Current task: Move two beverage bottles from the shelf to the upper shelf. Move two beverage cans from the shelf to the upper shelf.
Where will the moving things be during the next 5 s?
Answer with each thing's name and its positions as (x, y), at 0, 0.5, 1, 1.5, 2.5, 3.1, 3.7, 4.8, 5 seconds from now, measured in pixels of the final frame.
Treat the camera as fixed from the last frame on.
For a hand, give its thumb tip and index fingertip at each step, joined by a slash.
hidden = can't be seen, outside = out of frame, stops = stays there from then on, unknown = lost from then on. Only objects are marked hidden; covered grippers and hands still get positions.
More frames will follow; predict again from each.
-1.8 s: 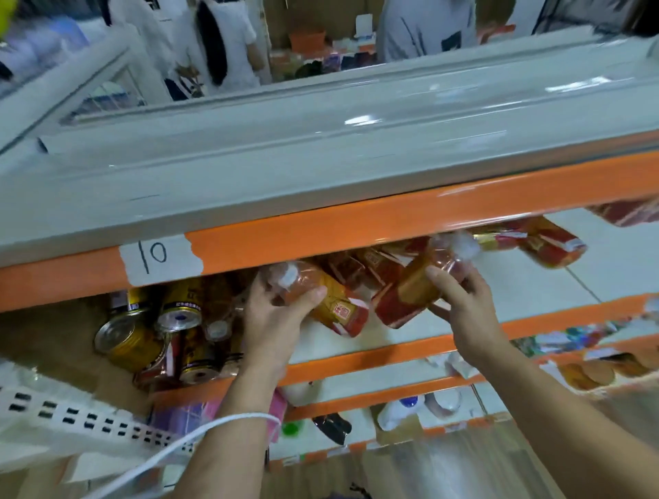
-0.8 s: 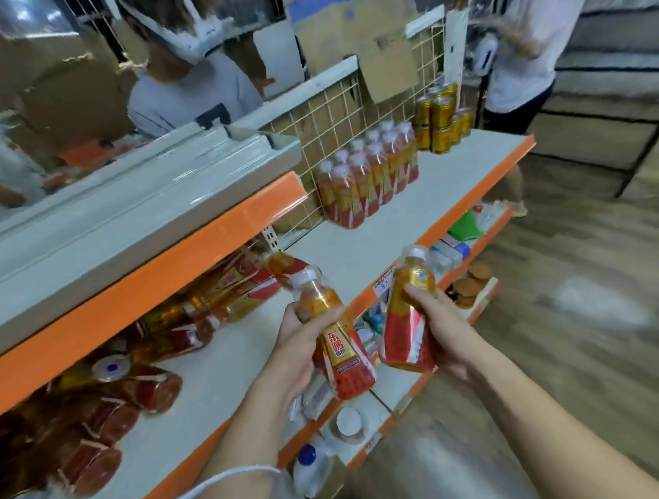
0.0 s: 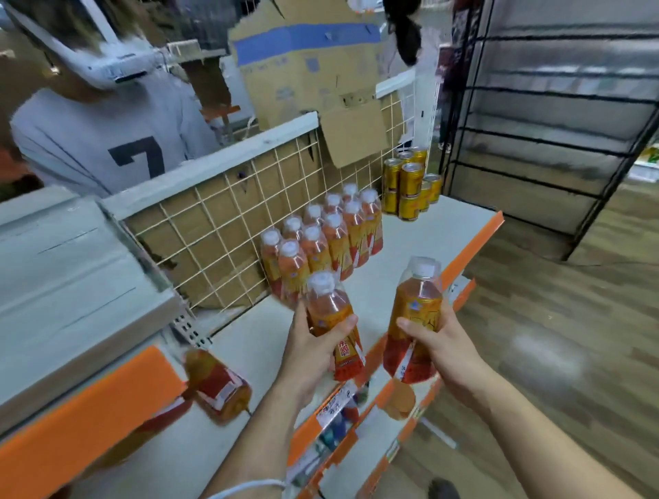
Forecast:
orange drink bottle with white cap: (335, 327) (380, 264) (373, 248) (370, 249) (376, 243) stops
orange drink bottle with white cap: (415, 321) (423, 244) (400, 234) (385, 235) (393, 229) stops
left hand: (353, 317)/(329, 288) (398, 260)/(375, 244) (392, 257)/(369, 249) (382, 258)/(365, 245) (390, 253)/(366, 244) (351, 389)/(301, 387) outside unknown
right hand: (396, 320)/(412, 294) (415, 255)/(420, 231) (402, 254)/(398, 231) (392, 254)/(386, 229) (405, 242)/(400, 225) (368, 346)/(325, 316) outside outside outside

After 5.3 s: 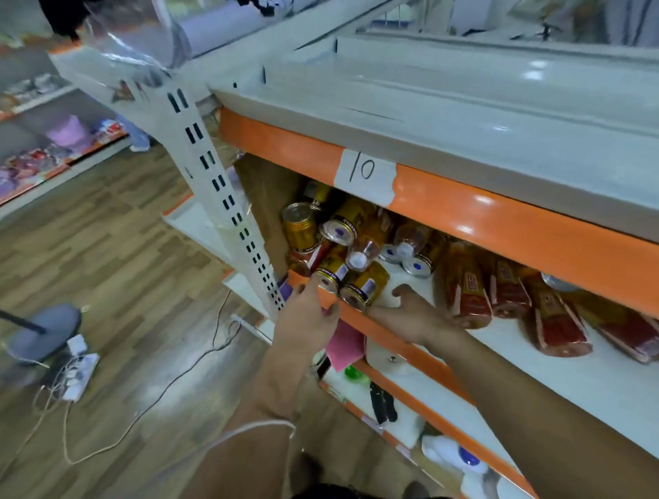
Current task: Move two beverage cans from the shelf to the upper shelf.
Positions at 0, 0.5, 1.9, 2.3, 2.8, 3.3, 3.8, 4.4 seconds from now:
gold beverage can: (332, 271) hidden outside outside hidden hidden hidden hidden
gold beverage can: (364, 286) (369, 279) outside hidden hidden hidden hidden hidden
left hand: (338, 305)/(329, 291) (342, 276)/(332, 250) outside outside unknown
right hand: (362, 307)/(393, 292) (355, 280)/(363, 289) outside unknown

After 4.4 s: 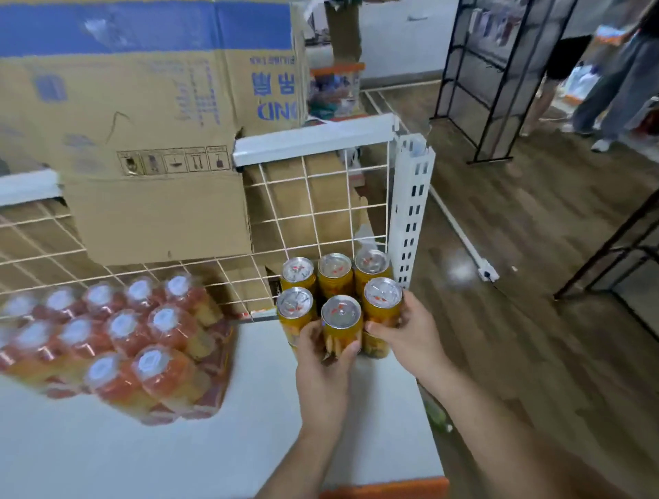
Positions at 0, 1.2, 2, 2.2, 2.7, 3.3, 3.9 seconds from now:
gold beverage can: (342, 324) (340, 310) (328, 323) (328, 323) hidden hidden hidden
gold beverage can: (382, 306) (379, 306) (366, 324) (366, 324) hidden hidden hidden
left hand: (355, 344)/(330, 320) (342, 339)/(331, 333) (153, 483)/(144, 447) outside outside outside outside
right hand: (364, 328)/(377, 292) (372, 336)/(385, 305) (204, 464)/(218, 395) outside outside outside outside

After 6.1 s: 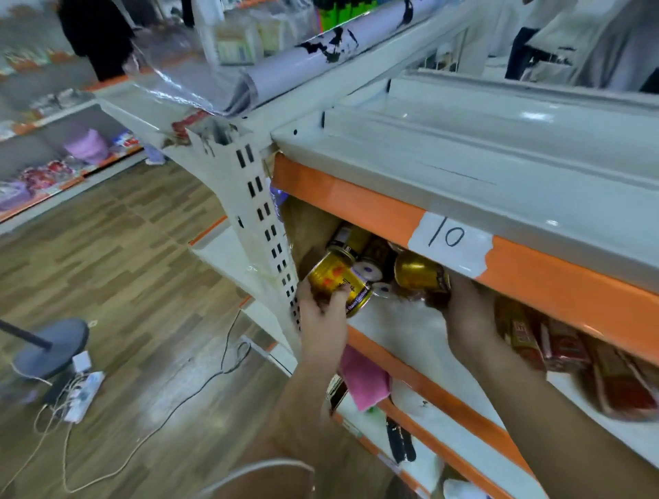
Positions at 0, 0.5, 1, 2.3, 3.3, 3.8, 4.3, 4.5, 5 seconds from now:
gold beverage can: (339, 282) (440, 372) outside hidden hidden hidden hidden hidden hidden
gold beverage can: (422, 274) (621, 493) hidden hidden hidden hidden hidden hidden hidden
left hand: (347, 286)/(321, 272) (438, 381)/(441, 363) outside unknown
right hand: (451, 259)/(445, 265) (646, 479)/(557, 409) outside unknown

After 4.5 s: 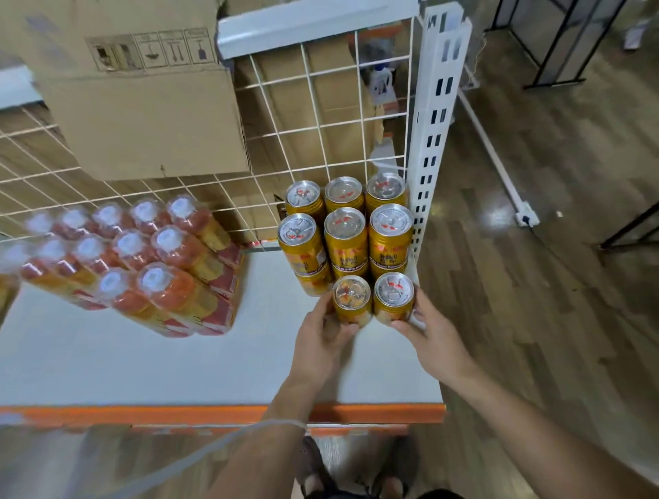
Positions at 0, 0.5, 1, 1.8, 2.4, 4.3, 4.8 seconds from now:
left hand: (356, 327)/(339, 293) (359, 326)/(341, 293) (345, 336)/(334, 294) outside outside outside outside
right hand: (392, 321)/(399, 282) (395, 321)/(401, 277) (399, 324)/(407, 280) outside outside unknown

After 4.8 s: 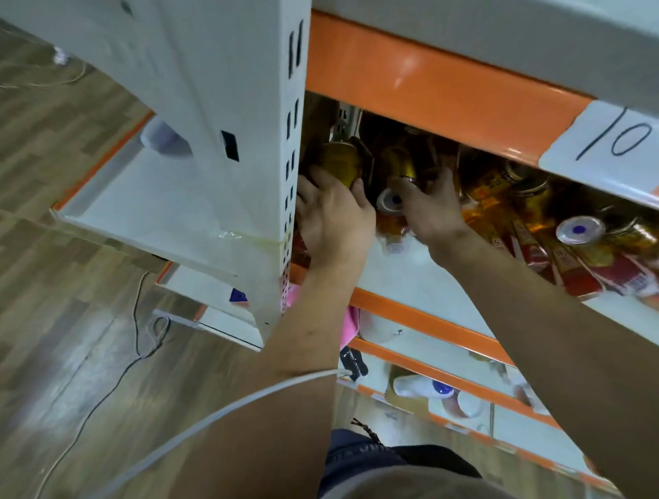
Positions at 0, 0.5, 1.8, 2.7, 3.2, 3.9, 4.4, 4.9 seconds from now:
gold beverage can: (338, 165) (343, 201) outside outside outside outside outside outside
gold beverage can: (394, 180) (402, 189) outside outside outside outside outside outside
left hand: (354, 181)/(311, 171) (362, 220)/(324, 204) outside outside outside outside outside outside
right hand: (391, 175)/(419, 168) (398, 191)/(420, 185) outside outside outside outside outside outside

